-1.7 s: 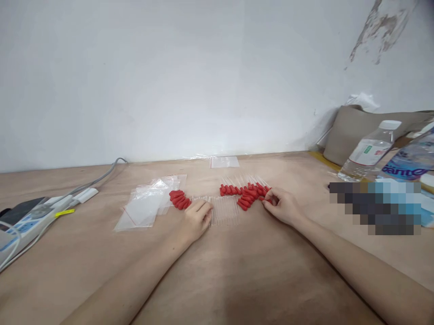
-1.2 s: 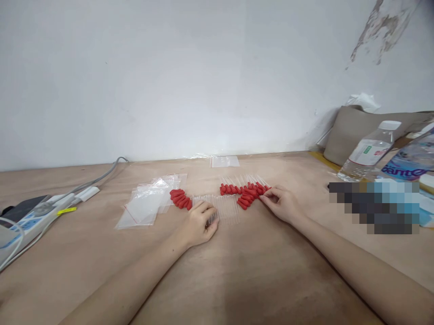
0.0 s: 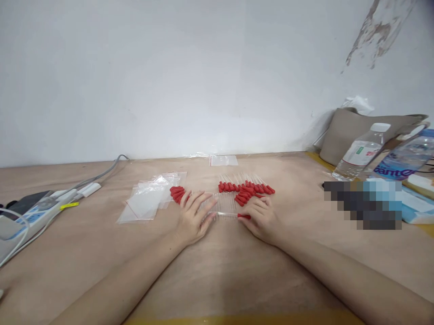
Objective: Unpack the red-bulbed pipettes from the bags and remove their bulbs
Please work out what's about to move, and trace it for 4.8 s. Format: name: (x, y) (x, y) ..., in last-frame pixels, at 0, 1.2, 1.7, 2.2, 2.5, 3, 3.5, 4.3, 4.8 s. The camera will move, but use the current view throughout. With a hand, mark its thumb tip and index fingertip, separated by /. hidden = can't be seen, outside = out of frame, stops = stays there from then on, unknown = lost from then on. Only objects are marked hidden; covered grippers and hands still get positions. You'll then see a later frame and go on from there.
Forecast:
red rubber bulb: (243, 216) (253, 207) (263, 195) (260, 196) (261, 197) (261, 197) hidden hidden hidden
clear glass pipette tube: (226, 215) (215, 208) (208, 201) hidden hidden hidden hidden hidden hidden
red rubber bulb: hidden hidden hidden hidden hidden (265, 184) (238, 210) (231, 218) (251, 201)
clear glass pipette tube: hidden hidden hidden hidden hidden (258, 178) (221, 207) (223, 219) (209, 203)
left hand: (212, 212)/(218, 201) (209, 209)/(212, 211) (204, 202)/(212, 199) (216, 213)/(220, 205) (219, 219)/(220, 203) (216, 216)/(219, 204) (213, 210)/(211, 193) (220, 218)/(222, 220) (204, 207)/(211, 202)
right hand: (243, 213)/(243, 213) (256, 209)/(250, 205) (266, 196)/(265, 193) (262, 197)/(260, 195) (270, 182)/(271, 183) (263, 182)/(268, 187) (237, 210)/(234, 205) (233, 218)/(232, 218) (253, 202)/(251, 201)

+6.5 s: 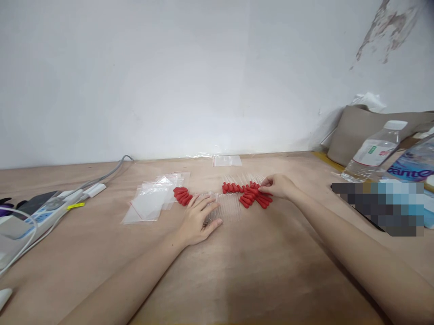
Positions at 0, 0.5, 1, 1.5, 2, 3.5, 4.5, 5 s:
red rubber bulb: (262, 187) (261, 185) (237, 207) (230, 214) (230, 219) (267, 195) hidden hidden
clear glass pipette tube: (254, 180) (254, 179) (224, 200) (223, 213) (223, 219) (218, 205) hidden hidden
red rubber bulb: hidden hidden hidden hidden hidden hidden (270, 184) (238, 213)
clear glass pipette tube: hidden hidden hidden hidden hidden hidden (262, 179) (225, 213)
left hand: (220, 220)/(221, 206) (220, 221)/(222, 207) (213, 209)/(218, 197) (222, 214)/(226, 212) (222, 217)/(222, 220) (223, 213)/(224, 208) (221, 220)/(224, 208) (219, 212)/(221, 201)
right hand: (261, 188)/(263, 188) (263, 186)/(263, 188) (249, 208)/(242, 204) (230, 220)/(227, 211) (232, 219)/(229, 218) (266, 198)/(266, 198) (265, 185)/(270, 188) (237, 211)/(235, 206)

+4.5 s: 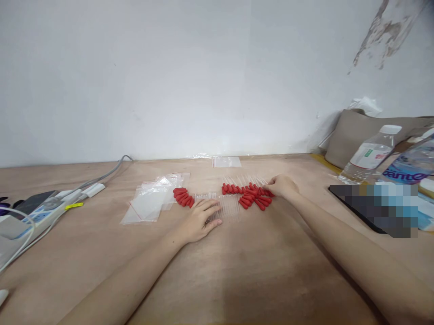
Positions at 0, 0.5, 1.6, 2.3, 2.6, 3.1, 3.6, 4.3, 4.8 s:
red rubber bulb: (269, 186) (238, 214) (236, 218) (272, 188) (269, 191) hidden hidden hidden hidden
clear glass pipette tube: (262, 181) (225, 213) (227, 218) (217, 193) (219, 200) hidden hidden hidden hidden
red rubber bulb: hidden hidden hidden hidden hidden hidden (256, 186) (257, 177) (235, 212)
clear glass pipette tube: hidden hidden hidden hidden hidden hidden (250, 179) (251, 165) (225, 211)
left hand: (221, 221)/(224, 208) (219, 213)/(221, 202) (217, 217)/(217, 219) (212, 201)/(218, 202) (218, 209)/(223, 210) (229, 216)/(226, 208) (221, 223)/(226, 205) (219, 215)/(220, 197) (218, 212)/(228, 210)
right hand: (265, 186)/(269, 190) (237, 212)/(235, 207) (243, 217)/(235, 216) (271, 188)/(273, 186) (267, 190)/(269, 193) (271, 184)/(271, 187) (250, 186)/(260, 186) (253, 174)/(256, 179) (236, 214)/(234, 212)

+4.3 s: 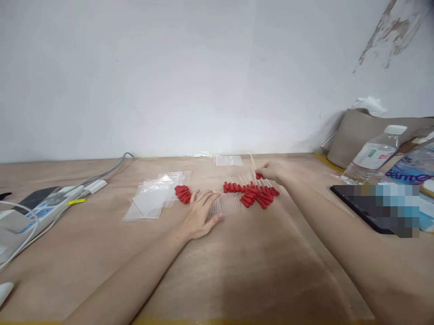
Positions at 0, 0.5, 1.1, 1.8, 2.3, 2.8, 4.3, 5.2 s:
red rubber bulb: (258, 176) (236, 210) (235, 217) (271, 182) (268, 195) hidden hidden hidden
clear glass pipette tube: (253, 163) (227, 210) (227, 216) (217, 189) (220, 200) hidden hidden hidden
red rubber bulb: hidden hidden hidden hidden hidden (266, 177) (239, 216) (245, 214)
clear glass pipette tube: hidden hidden hidden hidden hidden (257, 177) (230, 216) (233, 214)
left hand: (221, 213)/(222, 195) (220, 210)/(230, 208) (223, 215)/(222, 216) (211, 199)/(219, 188) (218, 203)/(225, 200) (230, 223)/(232, 205) (228, 216)/(227, 215) (223, 212)/(221, 215)
right hand: (255, 173)/(257, 178) (238, 212)/(235, 211) (237, 215)/(234, 214) (270, 185)/(268, 180) (263, 201)/(265, 202) (259, 178)/(263, 181) (237, 218)/(238, 216) (251, 211)/(248, 213)

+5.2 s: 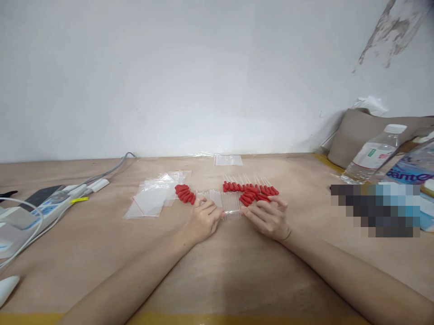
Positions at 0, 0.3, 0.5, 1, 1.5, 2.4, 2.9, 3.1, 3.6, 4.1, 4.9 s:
red rubber bulb: (243, 212) (267, 183) (271, 181) (273, 187) hidden hidden hidden hidden hidden hidden hidden
clear glass pipette tube: (231, 212) (222, 191) (221, 192) (224, 201) hidden hidden hidden hidden hidden hidden hidden
red rubber bulb: hidden hidden hidden hidden (275, 188) (235, 208) (234, 213) (236, 212) (276, 174) (270, 186) hidden
clear glass pipette tube: hidden hidden hidden hidden (267, 180) (228, 207) (227, 212) (228, 211) (217, 193) (224, 203) hidden
left hand: (221, 211)/(220, 214) (214, 201)/(222, 191) (217, 199)/(225, 191) (225, 209)/(231, 201) (227, 220)/(233, 206) (225, 207)/(230, 207) (225, 208)/(222, 211) (223, 208)/(221, 211) (214, 199)/(221, 195) (227, 210)/(230, 201) (230, 216)/(228, 203)
right hand: (249, 209)/(246, 211) (263, 184)/(262, 183) (267, 184)/(266, 181) (267, 185)/(268, 188) (269, 185)/(278, 190) (234, 210)/(233, 208) (236, 211)/(236, 211) (239, 210)/(237, 209) (270, 175)/(270, 173) (268, 187)/(270, 186) (266, 187)/(275, 193)

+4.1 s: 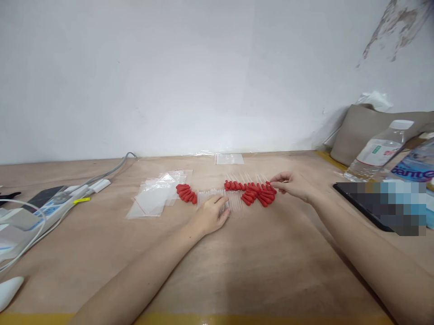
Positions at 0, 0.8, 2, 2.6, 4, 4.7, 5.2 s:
red rubber bulb: hidden (273, 186) (236, 213) (247, 203) (261, 202) (261, 204) hidden
clear glass pipette tube: hidden (266, 179) (229, 212) (219, 204) (207, 203) hidden hidden
red-bulbed glass pipette: hidden hidden hidden (269, 183) (269, 183) (273, 171) (232, 214)
left hand: (229, 209)/(231, 200) (232, 216)/(230, 202) (228, 210)/(227, 213) (213, 204)/(215, 207) (207, 202)/(209, 198) (207, 199)/(210, 192) (222, 216)/(227, 212)
right hand: (270, 185)/(272, 184) (268, 186)/(277, 192) (237, 214)/(237, 213) (250, 204)/(246, 203) (260, 201)/(264, 205) (272, 176)/(276, 180) (237, 217)/(235, 214)

